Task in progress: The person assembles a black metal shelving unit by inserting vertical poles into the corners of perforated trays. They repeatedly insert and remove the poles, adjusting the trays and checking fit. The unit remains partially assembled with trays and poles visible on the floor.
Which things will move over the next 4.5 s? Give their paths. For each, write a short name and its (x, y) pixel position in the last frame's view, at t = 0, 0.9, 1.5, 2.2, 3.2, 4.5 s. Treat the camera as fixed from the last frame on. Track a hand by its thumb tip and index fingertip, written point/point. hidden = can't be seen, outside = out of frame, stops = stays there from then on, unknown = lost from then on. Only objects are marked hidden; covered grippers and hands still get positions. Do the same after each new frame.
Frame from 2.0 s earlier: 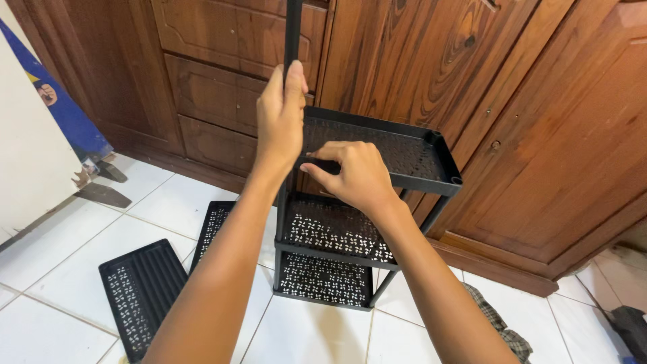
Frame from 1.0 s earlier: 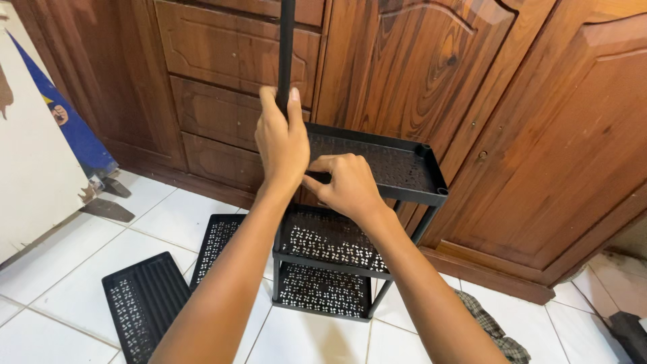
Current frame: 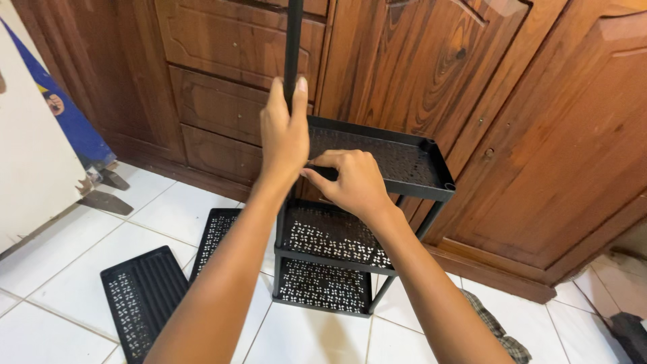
black pole: (290, 71) (288, 74) (288, 72) (289, 83) (290, 82) (315, 85)
left hand: (301, 84)/(305, 100) (307, 92)/(291, 119) (299, 97)/(301, 110) (307, 107)/(292, 135) (300, 88)/(302, 107) (311, 133)/(317, 124)
right hand: (306, 174)/(313, 166) (304, 178)/(312, 171) (307, 172)/(313, 164) (305, 179)/(312, 168) (304, 179)/(312, 164) (322, 174)/(329, 165)

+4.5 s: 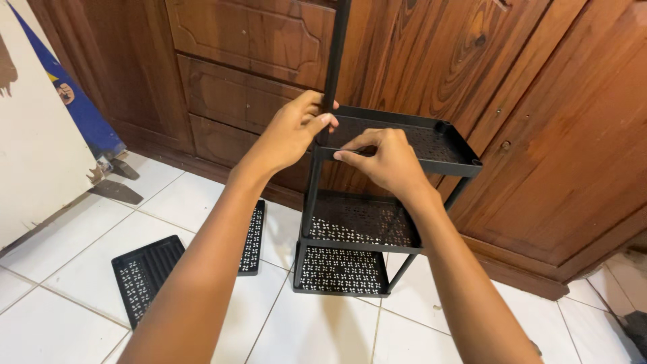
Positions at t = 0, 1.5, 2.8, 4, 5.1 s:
black pole: (334, 66) (322, 60) (328, 70) (321, 50) (324, 56)
black three-tier shelving unit: (366, 204) (364, 219) (365, 205) (363, 213) (361, 208)
left hand: (328, 116)/(334, 107) (330, 71)/(328, 84) (336, 95)/(340, 62) (321, 15)/(332, 55) (333, 57)/(344, 59)
right hand: (338, 158)/(346, 150) (319, 156)/(327, 145) (322, 162)/(328, 149) (311, 171)/(315, 151) (313, 170)/(321, 152)

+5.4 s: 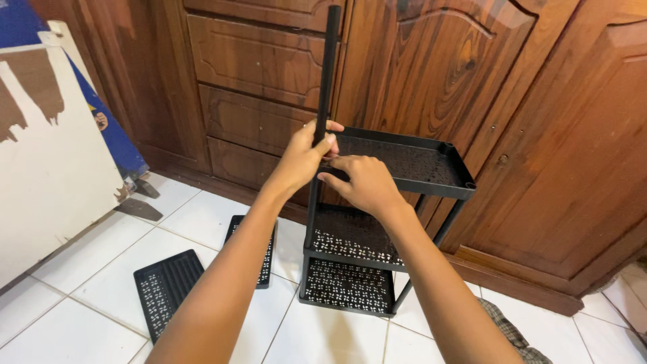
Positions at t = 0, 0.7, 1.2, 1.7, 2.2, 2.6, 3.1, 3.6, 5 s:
black pole: (326, 89) (306, 85) (315, 85) (321, 89) (320, 98) (315, 93) (309, 89) (319, 85) (320, 90)
left hand: (336, 133)/(343, 128) (319, 88)/(318, 126) (335, 102)/(315, 131) (318, 74)/(336, 64) (320, 40)/(338, 35) (329, 36)/(339, 33) (322, 46)/(330, 29) (326, 107)/(332, 90) (322, 128)/(324, 110)
right hand: (320, 178)/(327, 166) (315, 185)/(321, 170) (318, 187)/(321, 170) (318, 187)/(325, 168) (320, 201)/(323, 175) (311, 195)/(315, 151) (308, 182)/(315, 158) (320, 165)/(319, 150) (315, 151)/(319, 145)

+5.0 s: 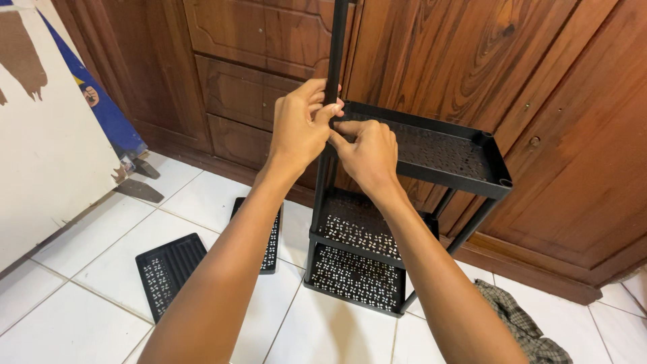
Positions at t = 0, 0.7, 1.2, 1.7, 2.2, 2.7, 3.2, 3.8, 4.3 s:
black pole: (335, 61) (331, 59) (340, 54) (328, 55) (327, 56) (329, 64) (332, 63) (335, 46) (324, 53)
left hand: (336, 106)/(338, 85) (334, 108)/(334, 90) (340, 93)/(347, 86) (337, 45)/(350, 74) (335, 42)/(339, 82) (333, 38)/(333, 82) (329, 42)/(343, 77) (337, 73)/(350, 52) (342, 15)/(356, 54)
right hand: (327, 132)/(332, 126) (328, 154)/(338, 134) (337, 164)/(341, 142) (331, 171)/(328, 152) (320, 168)/(332, 142) (321, 178)/(333, 138) (331, 142)/(326, 119) (324, 166)/(326, 137) (322, 180)/(308, 148)

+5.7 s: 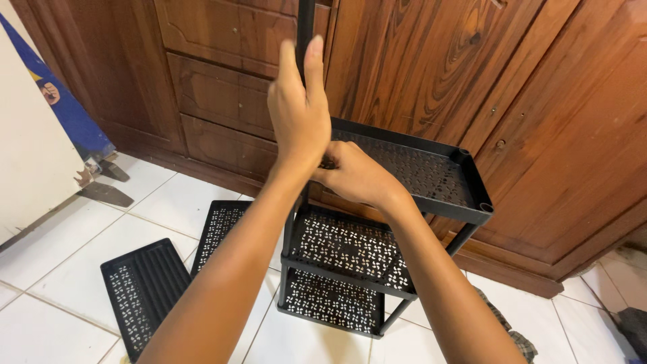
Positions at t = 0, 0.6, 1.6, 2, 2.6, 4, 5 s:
black pole: (303, 61) (300, 63) (321, 60) (317, 58) (312, 62) (321, 51) (317, 51)
left hand: (314, 50)/(317, 64) (319, 54)/(314, 104) (329, 84)/(332, 108) (332, 151)/(303, 119) (326, 154)/(302, 127) (324, 136)/(300, 115) (311, 63)/(324, 101)
right hand: (305, 173)/(305, 161) (301, 184)/(298, 153) (321, 164)/(323, 145) (345, 73)/(327, 49) outside/(303, 11) (304, 77)/(294, 95) (335, 152)/(336, 156)

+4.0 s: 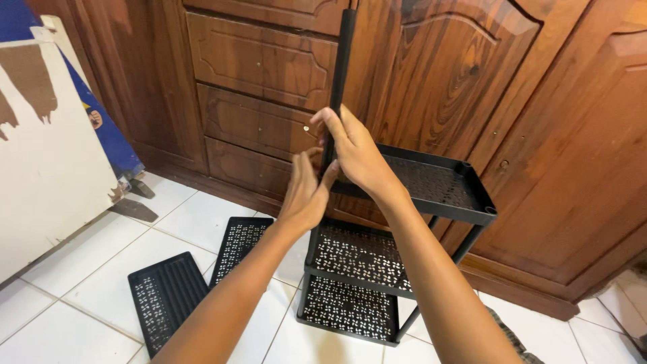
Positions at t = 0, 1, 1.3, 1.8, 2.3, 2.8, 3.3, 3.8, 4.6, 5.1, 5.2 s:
left hand: (340, 159)/(319, 141) (330, 100)/(340, 130) (324, 97)/(332, 134) (341, 103)/(342, 130) (343, 93)/(344, 117) (332, 95)/(331, 131) (335, 95)/(340, 101) (331, 94)/(340, 127) (336, 98)/(341, 109) (331, 93)/(341, 124) (331, 94)/(340, 126)
right hand: (325, 112)/(315, 125) (349, 173)/(349, 177) (349, 175)/(350, 178) (347, 173)/(352, 179) (344, 172)/(353, 179) (344, 173)/(351, 180) (344, 172)/(354, 174) (342, 169)/(351, 177) (340, 167)/(352, 173) (343, 171)/(351, 178) (342, 171)/(349, 177)

